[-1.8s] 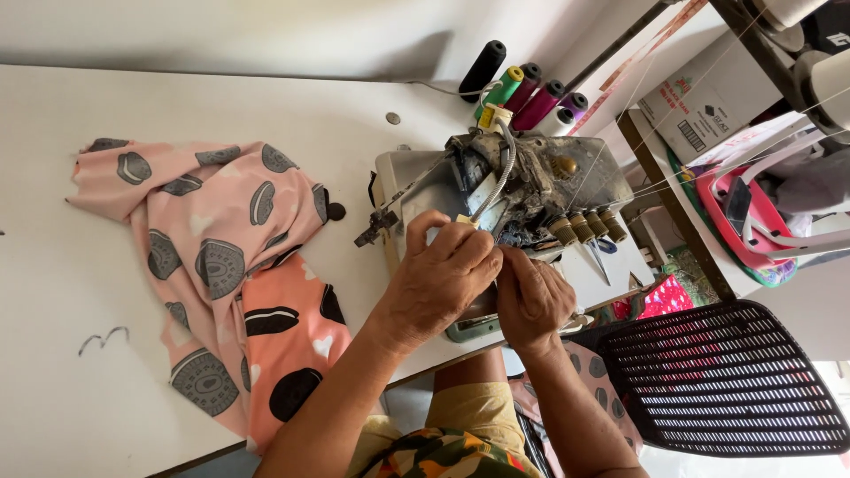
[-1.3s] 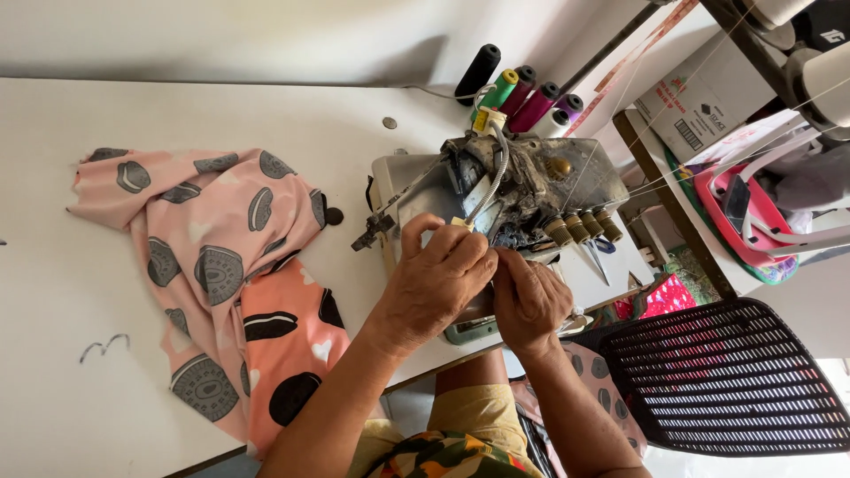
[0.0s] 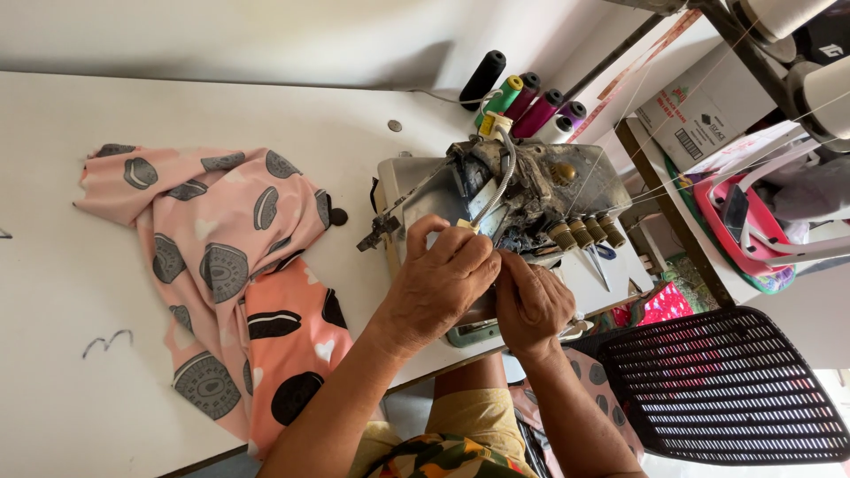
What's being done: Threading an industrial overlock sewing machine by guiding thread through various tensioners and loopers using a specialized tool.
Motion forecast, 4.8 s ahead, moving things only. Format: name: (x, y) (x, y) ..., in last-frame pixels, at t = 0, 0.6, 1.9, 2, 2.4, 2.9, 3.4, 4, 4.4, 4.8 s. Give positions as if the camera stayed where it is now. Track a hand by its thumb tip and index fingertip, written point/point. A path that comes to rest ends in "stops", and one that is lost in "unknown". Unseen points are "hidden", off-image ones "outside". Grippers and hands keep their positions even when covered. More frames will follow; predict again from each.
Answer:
white sewing thread: (498, 251) (499, 251) (542, 278) (540, 276) (537, 277) (542, 279) (526, 295) (538, 301) (539, 304) (517, 322)
left hand: (487, 246)/(486, 258) (485, 244)/(486, 258) (543, 280)/(518, 287) (536, 274)/(515, 276) (528, 270)/(517, 267) (528, 295)/(530, 303) (501, 320)/(519, 313) (525, 328)/(538, 325) (523, 330)/(532, 324) (493, 359)/(502, 354)
right hand: (502, 261)/(498, 254) (501, 256)/(499, 253) (533, 317)/(523, 306) (539, 317)/(526, 310) (542, 318)/(525, 304) (593, 301)/(599, 295) (597, 255)/(606, 243) (597, 249)/(608, 238) (598, 248)/(609, 238) (630, 255)/(636, 245)

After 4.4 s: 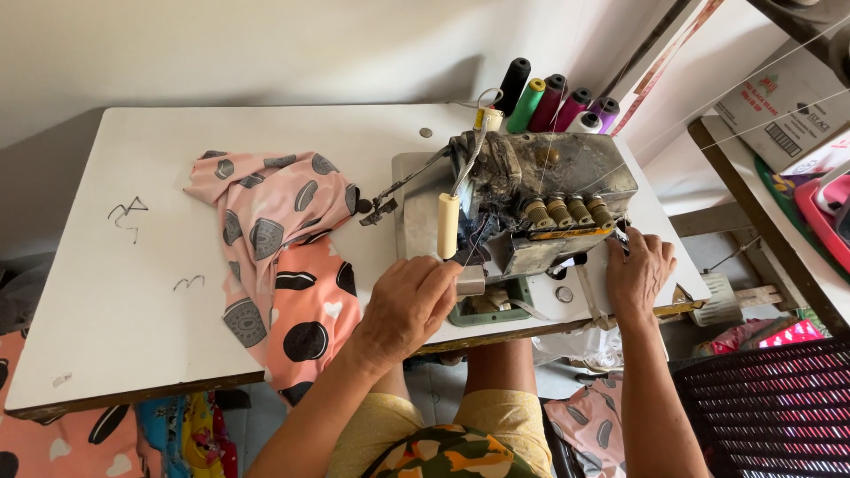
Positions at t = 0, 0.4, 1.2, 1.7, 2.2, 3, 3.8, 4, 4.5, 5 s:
white sewing thread: (467, 255) (452, 273) (433, 279) (422, 275) (416, 269) (420, 258) (414, 261) (419, 263) (434, 262) (434, 265)
left hand: (452, 276)/(461, 272) (429, 302)/(435, 298) (407, 309)/(412, 301) (393, 304)/(399, 295) (385, 288)/(390, 279) (387, 271)/(394, 266) (387, 272)/(393, 269) (390, 279)/(395, 276) (403, 284)/(403, 283) (403, 293)/(405, 290)
right hand: (612, 239)/(626, 229) (632, 240)/(639, 230) (496, 243)/(505, 235) (494, 221)/(496, 212) (497, 220)/(499, 216) (500, 213)/(499, 210) (495, 216)/(496, 213) (489, 222)/(491, 219) (482, 227)/(483, 220) (475, 221)/(476, 218)

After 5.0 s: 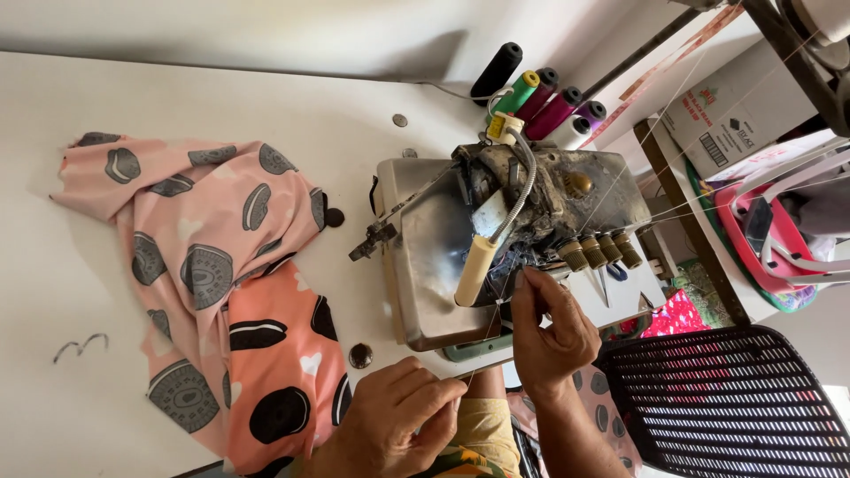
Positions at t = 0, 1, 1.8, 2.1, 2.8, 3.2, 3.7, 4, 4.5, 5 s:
white sewing thread: (485, 343) (487, 338) (458, 314) (461, 316) (444, 343) (427, 325) stops
left hand: (456, 391)/(461, 388) (456, 394)/(459, 389) (406, 358)/(410, 346) (405, 358)/(412, 349) (414, 379)/(418, 371) (414, 363)/(404, 352) (409, 354)/(404, 346) (403, 353)/(404, 345) stops
right hand: (522, 276)/(528, 275) (493, 290)/(510, 278) (523, 269)/(536, 266) (524, 268)/(533, 267) (619, 296)/(629, 294) (550, 287)/(535, 295) (515, 270)/(506, 262) (515, 263)/(504, 261) (509, 267)/(496, 260) (509, 270)/(499, 256)

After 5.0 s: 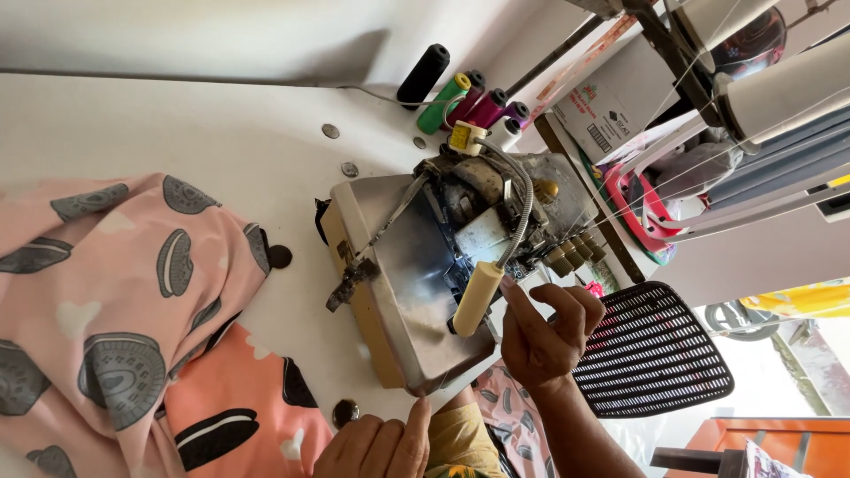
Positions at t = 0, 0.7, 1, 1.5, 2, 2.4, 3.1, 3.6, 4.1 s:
metal tweezers: (580, 286) (580, 286) (580, 286) (584, 303) (588, 321) (536, 328) (537, 320) stops
white sewing thread: (446, 369) (475, 381) (484, 388) (499, 382) (492, 377) (495, 370) (499, 360) stops
left hand: (419, 420)/(421, 400) (449, 438)/(449, 417) (460, 439)/(463, 418) (474, 430)/(480, 414) (463, 429)/(471, 417) (468, 420)/(476, 409) (471, 414)/(481, 398) stops
right hand: (521, 296)/(511, 284) (555, 304)/(562, 312) (619, 284)/(618, 287) (560, 272)/(565, 267) (608, 373)/(587, 340) (560, 366)/(541, 347) (561, 357)/(547, 344) stops

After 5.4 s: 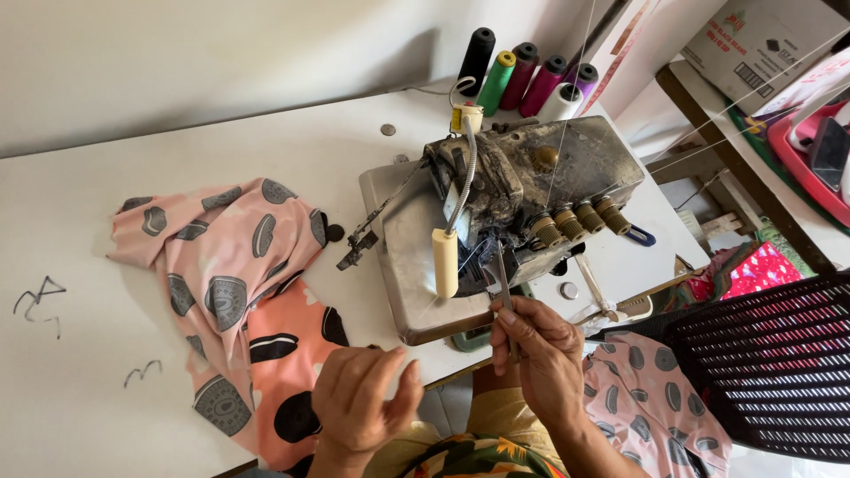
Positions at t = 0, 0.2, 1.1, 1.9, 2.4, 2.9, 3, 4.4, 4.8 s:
metal tweezers: (503, 284) (505, 287) (523, 295) (533, 287) (556, 283) (517, 286) (516, 285) (508, 283) (507, 288)
white sewing thread: (481, 266) (483, 264) (513, 250) (496, 252) (510, 252) (501, 248) stops
left hand: (415, 364)/(403, 354) (473, 291)/(465, 290) (499, 252)/(506, 259) (500, 270)/(509, 266) (512, 257)/(506, 260) (483, 257)/(497, 253) (482, 256)/(496, 253) (469, 259)/(488, 251) (480, 255)/(494, 249)
right hand: (505, 313)/(493, 304) (507, 313)/(496, 303) (528, 329)/(514, 317) (539, 321)/(525, 310) (543, 310)/(533, 295) (525, 320)/(501, 323) (525, 315)/(500, 322) (515, 313)/(497, 321) (513, 320)/(494, 325)

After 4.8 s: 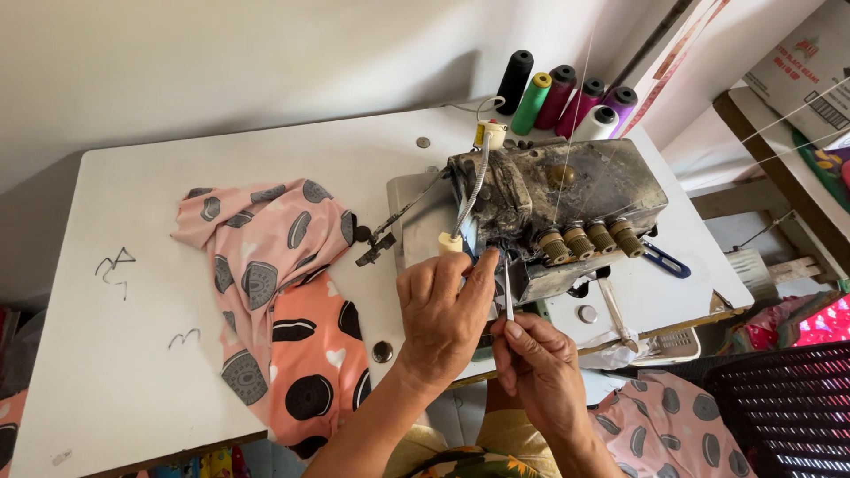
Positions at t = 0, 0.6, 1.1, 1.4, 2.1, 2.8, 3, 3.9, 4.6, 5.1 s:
metal tweezers: (507, 293) (508, 315) (543, 311) (542, 303) (529, 310) (526, 330) (522, 340) (562, 382) (583, 371) (526, 384)
white sewing thread: (501, 251) (495, 261) (495, 275) (494, 279) (506, 285) (503, 304) (500, 306) (500, 344) (497, 346) (490, 322)
left hand: (480, 257)/(491, 252) (487, 278)/(489, 282) (487, 291)/(494, 293) (482, 307)/(488, 287) (494, 307)/(498, 285) (504, 332)/(497, 296) (491, 333)/(494, 297) (481, 356)/(467, 328) (449, 336)/(451, 323) (481, 378)/(473, 362)
right hand: (510, 325)/(492, 328) (515, 349)/(497, 350) (537, 347)/(518, 333) (543, 339)/(522, 321) (505, 308)/(510, 289) (500, 349)/(506, 361) (493, 361)/(495, 358) (524, 387)/(529, 382) (543, 389)/(552, 379) (503, 395)/(499, 384)

